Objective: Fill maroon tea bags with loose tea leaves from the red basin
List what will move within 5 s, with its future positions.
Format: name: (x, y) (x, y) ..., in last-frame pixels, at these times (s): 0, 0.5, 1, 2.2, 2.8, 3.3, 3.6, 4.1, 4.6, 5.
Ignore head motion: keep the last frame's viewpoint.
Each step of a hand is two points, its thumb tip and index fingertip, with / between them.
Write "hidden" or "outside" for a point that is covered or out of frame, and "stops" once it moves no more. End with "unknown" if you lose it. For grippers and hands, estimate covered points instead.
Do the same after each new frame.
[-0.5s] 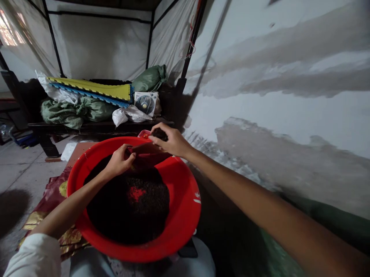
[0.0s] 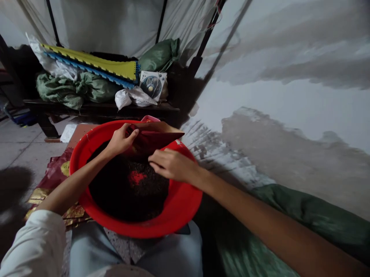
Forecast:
maroon tea bag with gold label: (151, 142) (153, 141) (148, 143) (152, 167) (151, 166) (151, 166) (151, 166) (151, 168) (156, 170) (155, 172)
left hand: (138, 131)/(135, 130) (139, 131)/(135, 132) (138, 131)/(136, 132) (130, 140)/(132, 139) (133, 138)/(133, 137) (134, 139)/(134, 137) (134, 138)/(131, 137) (134, 140)/(131, 139) (136, 144)/(131, 145) (140, 143)/(135, 144)
right hand: (152, 165)/(149, 163) (140, 220)/(133, 200) (159, 134)/(158, 128) (160, 144)/(160, 144) (139, 137)/(137, 136) (138, 138)/(138, 137) (140, 138)/(140, 138) (146, 140)/(146, 140) (150, 145)/(150, 144) (161, 145)/(160, 145)

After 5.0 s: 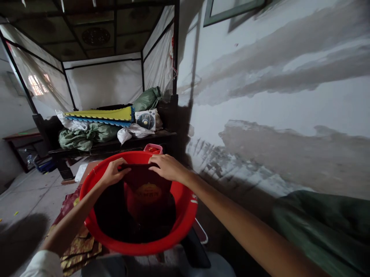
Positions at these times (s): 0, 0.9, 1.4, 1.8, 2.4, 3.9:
maroon tea bag with gold label: (147, 192) (145, 192) (144, 194) (144, 193) (145, 195) (142, 203)
left hand: (131, 169)/(128, 170) (132, 171)/(131, 170) (131, 172)/(129, 172) (132, 173)/(132, 172) (138, 174)/(138, 172) (143, 178)/(143, 176)
right hand: (149, 168)/(149, 168) (161, 168)/(161, 168) (161, 167)/(162, 169) (160, 167)/(159, 168) (156, 170)/(156, 170) (151, 176)/(151, 178)

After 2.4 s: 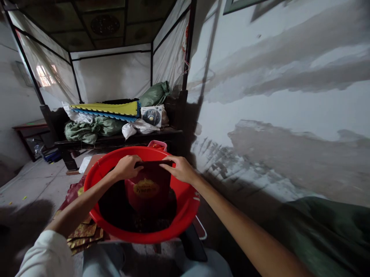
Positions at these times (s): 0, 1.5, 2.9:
maroon tea bag with gold label: (147, 188) (144, 196) outside
left hand: (141, 167)/(141, 166) (146, 171)/(147, 170) outside
right hand: (160, 164)/(159, 165) (154, 170)/(154, 172) (108, 220)/(106, 210)

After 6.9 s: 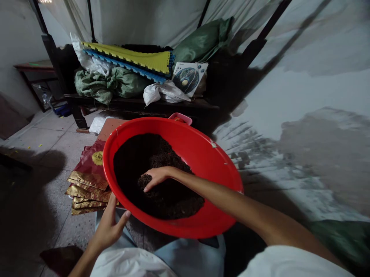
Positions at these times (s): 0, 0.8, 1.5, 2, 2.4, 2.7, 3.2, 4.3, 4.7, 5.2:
maroon tea bag with gold label: (91, 163) (91, 163) (86, 163) (106, 154) (122, 146) (138, 138) (146, 158) (157, 164) (160, 162) (161, 161)
handful of dark tea leaves: (146, 182) (173, 200) (191, 172) (193, 169) (205, 162) (216, 158) (209, 154) (207, 150) stops
left hand: (127, 210)/(120, 187) (90, 179)/(87, 174) (69, 171)/(67, 171) unknown
right hand: (146, 194)/(142, 185) (174, 213)/(163, 199) (186, 177)/(177, 165) (191, 170)/(182, 159) (201, 164)/(190, 156) (210, 157)/(203, 153) (202, 155)/(196, 148) (201, 150)/(197, 141) (198, 152)/(196, 141) (199, 151)/(195, 143)

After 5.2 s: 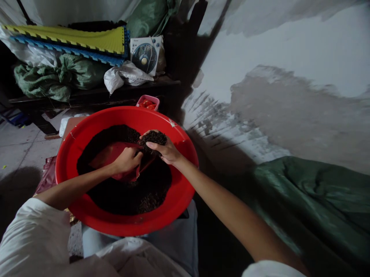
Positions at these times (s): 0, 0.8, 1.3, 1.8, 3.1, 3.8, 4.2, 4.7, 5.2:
maroon tea bag with gold label: (120, 160) (120, 160) (120, 159) (127, 154) (134, 156) (132, 146) (130, 139) (128, 150) (130, 150)
left hand: (141, 154)/(139, 164) (140, 153)/(138, 162) (141, 149)/(139, 157) (132, 141)/(127, 149) (126, 147)/(127, 144) unknown
right hand: (147, 144)/(145, 135) (151, 139)/(145, 136) (151, 134)/(146, 131) (157, 132)/(161, 129) (145, 221)/(131, 186) (146, 172)/(139, 155) (164, 113)/(168, 105) (145, 72)/(155, 74) (139, 101)/(150, 97)

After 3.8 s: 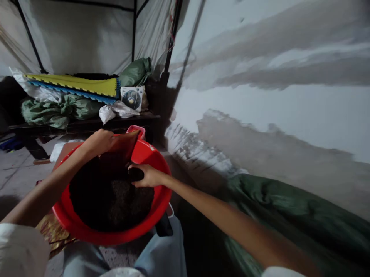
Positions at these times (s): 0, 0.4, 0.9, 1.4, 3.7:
right hand: (133, 185)/(127, 172) (142, 140)/(146, 136) (130, 117)/(136, 117) (127, 133)/(134, 130) (136, 155)/(131, 158)

